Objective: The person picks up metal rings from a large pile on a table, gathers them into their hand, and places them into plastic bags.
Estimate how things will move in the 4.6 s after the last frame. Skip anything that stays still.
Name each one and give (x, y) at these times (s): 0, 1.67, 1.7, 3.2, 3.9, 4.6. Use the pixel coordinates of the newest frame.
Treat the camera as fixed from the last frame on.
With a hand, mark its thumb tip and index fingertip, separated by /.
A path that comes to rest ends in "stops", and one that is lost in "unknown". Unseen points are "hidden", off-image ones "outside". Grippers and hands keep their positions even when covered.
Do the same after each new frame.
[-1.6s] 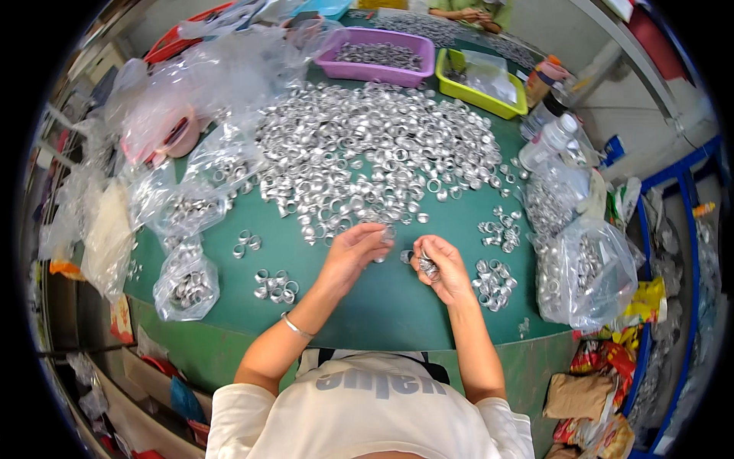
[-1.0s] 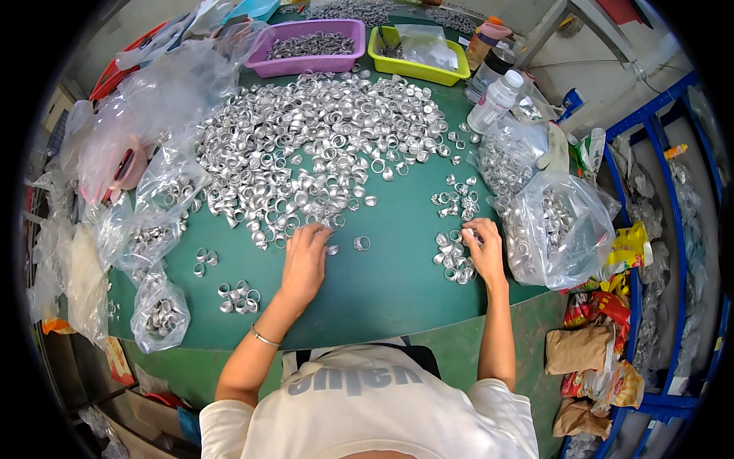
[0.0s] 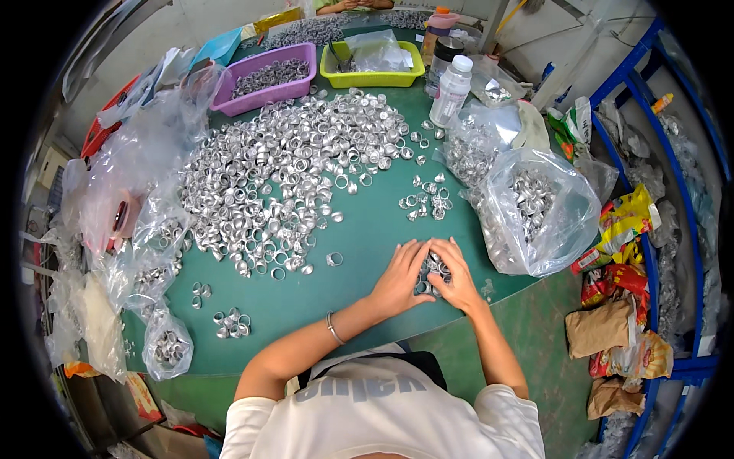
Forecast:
bunch of silver rings: (431, 273) (424, 337) (421, 339) (413, 359) (370, 328) (380, 340)
left hand: (431, 296)/(428, 242) (415, 324)/(432, 321) (417, 324)/(434, 322) (419, 338)/(439, 344) (374, 307)/(398, 315) (382, 320)/(396, 331)
right hand: (424, 284)/(432, 241) (415, 347)/(417, 334) (415, 349)/(417, 336) (401, 228)/(397, 211) (402, 77)/(382, 69) (380, 182)/(372, 197)

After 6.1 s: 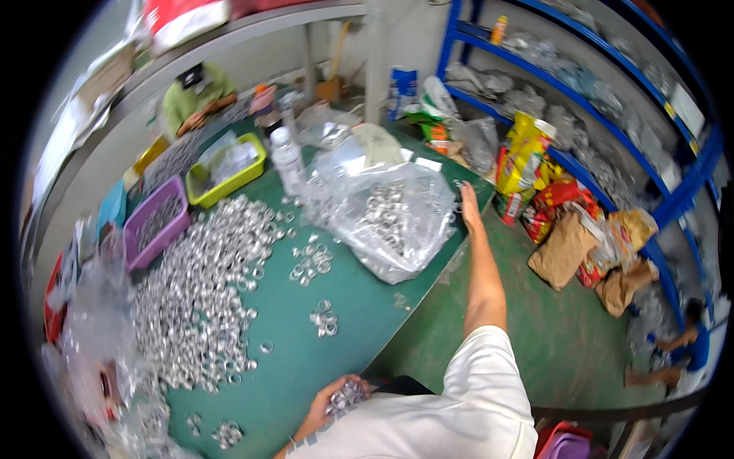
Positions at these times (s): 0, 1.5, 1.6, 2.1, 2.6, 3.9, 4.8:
bunch of silver rings: (346, 397) (326, 381) (321, 373) (359, 263) (385, 227) hidden hidden
small bunch of silver rings: (325, 319) (343, 303) (372, 270) hidden hidden hidden hidden
large pile of silver rings: (201, 287) (201, 287) (201, 287) (201, 287) (201, 287) (196, 296) (190, 299)
left hand: (342, 378)/(358, 379) (315, 360)/(331, 357) (308, 352)/(322, 350) (347, 233)/(360, 234) (380, 237)/(383, 221) (231, 340)/(214, 330) (291, 378)/(260, 356)
right hand: (467, 187)/(467, 181) (327, 304)/(333, 300) (347, 267)/(354, 263) (415, 204)/(411, 192) (424, 227)/(406, 207) (251, 318)/(240, 304) (292, 369)/(267, 351)

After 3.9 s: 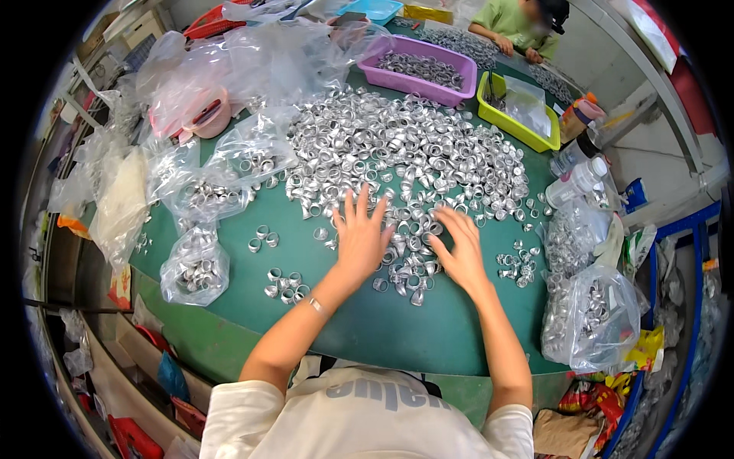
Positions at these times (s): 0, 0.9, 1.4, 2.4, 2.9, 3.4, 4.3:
large pile of silver rings: (401, 161) (400, 159) (400, 162) (407, 156) (407, 155) (395, 168) (386, 170)
left hand: (390, 229)/(386, 204) (397, 312)/(404, 273) (372, 292)/(382, 263) (429, 137)/(420, 123) (409, 208)/(423, 189) (343, 133)/(331, 112) (368, 226)/(370, 198)
right hand: (434, 239)/(438, 218) (412, 311)/(415, 278) (464, 290)/(464, 271) (433, 145)/(445, 131) (424, 211)/(428, 185) (398, 196)/(402, 169) (380, 152)/(379, 125)

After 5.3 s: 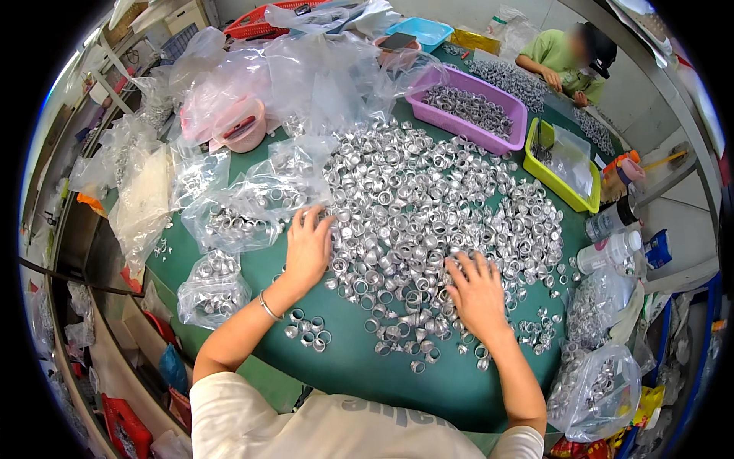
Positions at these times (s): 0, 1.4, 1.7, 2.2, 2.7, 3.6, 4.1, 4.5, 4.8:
large pile of silver rings: (424, 227) (442, 239) stops
silver ring: hidden (482, 362) (483, 362) (458, 391) (432, 404) stops
left hand: (330, 234)/(333, 217) (434, 393)/(448, 375) (431, 401)/(433, 392) (429, 399)/(431, 384) (429, 375)/(437, 368) (431, 353)/(445, 341) (453, 333)/(462, 331) (435, 386)/(448, 377) (441, 378)/(456, 367)
right hand: (449, 288)/(449, 260) (446, 376)/(439, 378) (481, 366)/(489, 360) (463, 383)/(458, 380) (483, 371)/(485, 367) (479, 364)/(480, 358) (489, 355)/(493, 351) (491, 363)/(492, 361) (517, 334)/(518, 331)

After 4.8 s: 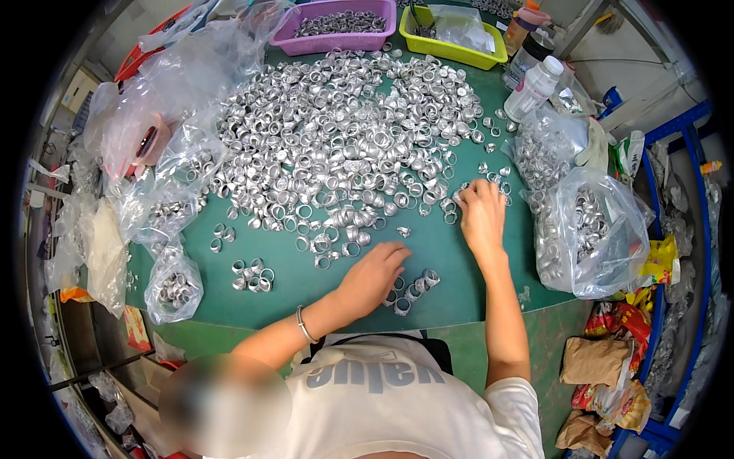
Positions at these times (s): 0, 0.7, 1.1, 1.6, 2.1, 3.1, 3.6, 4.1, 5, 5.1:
small cluster of silver rings: (413, 290) (418, 285) (420, 284) (421, 282) (421, 282) (440, 266) (495, 264) (492, 257) stops
silver signet ring: hidden hidden hidden hidden hidden hidden hidden hidden (328, 212) (342, 218)
left hand: (400, 275)/(409, 256) (403, 284)/(420, 272) (407, 277)/(421, 255) (407, 280)/(418, 261) (408, 273)/(417, 252) (434, 306)/(438, 259) (487, 274)/(501, 239) (399, 270)/(399, 235) (329, 222)/(331, 201) (337, 230)/(342, 211)
right hand: (466, 202)/(465, 198) (457, 192)/(453, 187) (448, 267)/(448, 260) (462, 209)/(461, 204) (442, 211)/(445, 206) (456, 246)/(455, 240) (487, 262)/(500, 240) (418, 244)/(424, 221) (415, 236)/(404, 227) (415, 241)/(404, 232)

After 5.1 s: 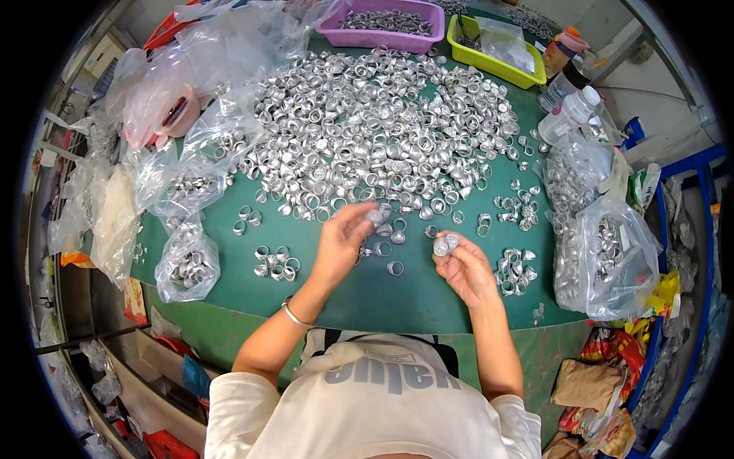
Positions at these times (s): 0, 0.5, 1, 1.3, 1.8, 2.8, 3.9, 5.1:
pair of silver rings: (445, 243) (435, 277) (433, 285) (432, 290) (432, 308) (427, 299) hidden (442, 267)
silver signet ring: (377, 216) (412, 269) (421, 266) (419, 269) (419, 275) (414, 274) (603, 306) hidden
left hand: (372, 227)/(378, 208) (401, 265)/(416, 256) (414, 277)/(418, 266) (416, 286)/(417, 280) (417, 290)/(417, 277) (411, 275)/(416, 249) (411, 294)/(421, 279) (404, 194)/(415, 168)
right hand: (447, 247)/(437, 237) (432, 282)/(423, 265) (423, 275)/(417, 277) (425, 275)/(420, 279) (422, 284)/(415, 285) (419, 279)/(416, 281) (608, 296)/(607, 297) (452, 274)/(454, 261)

